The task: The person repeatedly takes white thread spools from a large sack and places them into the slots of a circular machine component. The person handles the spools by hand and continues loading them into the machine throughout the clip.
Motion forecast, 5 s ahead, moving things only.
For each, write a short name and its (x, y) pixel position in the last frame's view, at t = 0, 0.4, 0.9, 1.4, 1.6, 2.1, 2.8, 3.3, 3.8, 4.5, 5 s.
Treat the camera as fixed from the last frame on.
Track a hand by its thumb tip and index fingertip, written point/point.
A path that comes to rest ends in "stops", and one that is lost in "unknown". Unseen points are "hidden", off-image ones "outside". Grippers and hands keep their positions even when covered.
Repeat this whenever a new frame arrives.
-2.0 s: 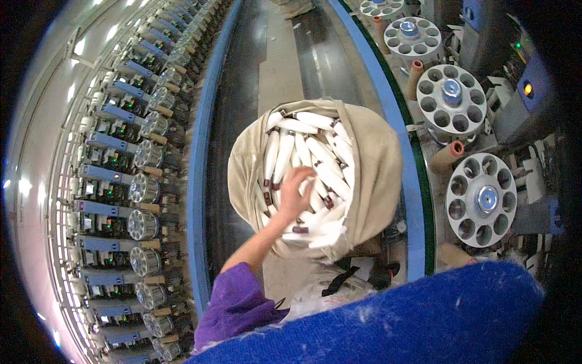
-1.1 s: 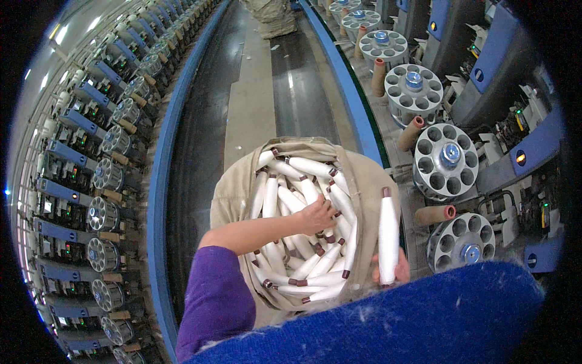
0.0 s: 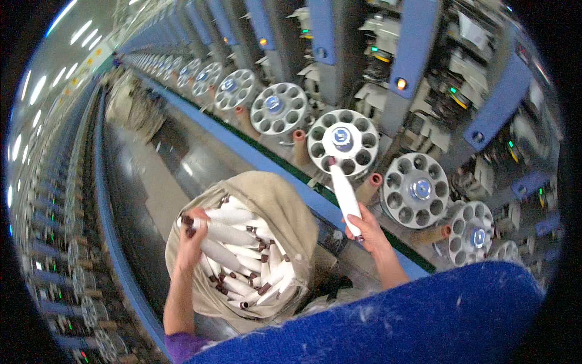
bunch of white thread spools: (221, 238) (348, 244) (430, 210) (441, 186) (429, 192) (431, 194) (434, 196) (447, 194) (454, 189) (457, 183) (457, 183)
left hand: (208, 225)/(207, 215) (321, 234)/(334, 209) (417, 223)/(428, 206) (423, 191)/(426, 183) (426, 191)/(427, 181) (451, 192)/(451, 185) (416, 177)/(414, 171) (425, 167)/(426, 168) (440, 194)/(439, 191) (390, 223)/(392, 212) (235, 252)/(232, 243)
right hand: (348, 215)/(347, 202) (381, 238)/(378, 209) (433, 198)/(434, 198) (454, 176)/(451, 178) (440, 192)/(439, 185) (456, 185)/(452, 186) (440, 203)/(444, 194) (446, 211)/(445, 213) (450, 210)/(446, 214) (479, 162)/(482, 159) (431, 168)/(434, 158)

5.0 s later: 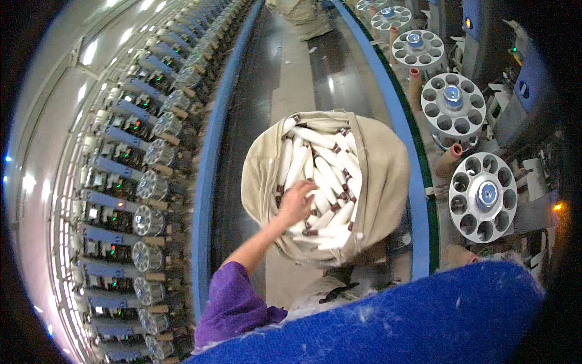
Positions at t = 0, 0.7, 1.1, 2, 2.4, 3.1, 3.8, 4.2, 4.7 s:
bunch of white thread spools: hidden (306, 177) (316, 170) (322, 157) (395, 196) (490, 230) stops
large beige sack of spools: (325, 187) (329, 173) (320, 140) stops
left hand: (312, 199)/(316, 189) (288, 186)/(301, 192) (296, 156)/(301, 151) (299, 133)/(318, 124) (376, 183)/(404, 164) (500, 216)/(505, 197) (496, 211)/(501, 202) (505, 223)/(512, 213) (501, 200)/(502, 198)
right hand: (505, 284)/(515, 277) (349, 164)/(353, 154) (380, 184)/(379, 178) (392, 123)/(387, 121) (444, 220)/(448, 214) (515, 228)/(520, 222) (502, 243)/(507, 237) (504, 239)/(505, 241) (486, 249)/(490, 246)

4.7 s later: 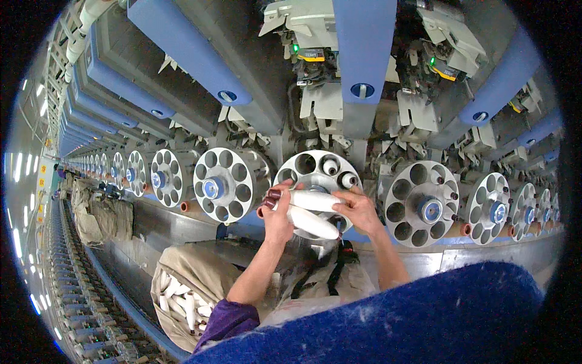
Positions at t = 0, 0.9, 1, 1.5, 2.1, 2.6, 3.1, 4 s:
bunch of white thread spools: (315, 209) (334, 204) (338, 197) stops
bunch of white thread spools: hidden hidden hidden hidden hidden (198, 309) (202, 309) (187, 340)
large beige sack of spools: (202, 297) (202, 297) (202, 297) (202, 297) (202, 297) (206, 305) (204, 305) (178, 292)
left hand: (287, 191)/(286, 188) (324, 222)/(328, 206) (335, 225)/(325, 191) (308, 221)/(305, 211) (296, 272)/(294, 264) (203, 326)/(194, 319) (209, 299)/(210, 295) (180, 346)/(179, 339)
right hand: (338, 205)/(338, 197) (335, 228)/(340, 234) (357, 219)/(358, 230) (321, 187)/(321, 185) (378, 107)/(384, 95) (205, 295)/(199, 291) (189, 277)/(183, 272) (178, 296)/(167, 293)

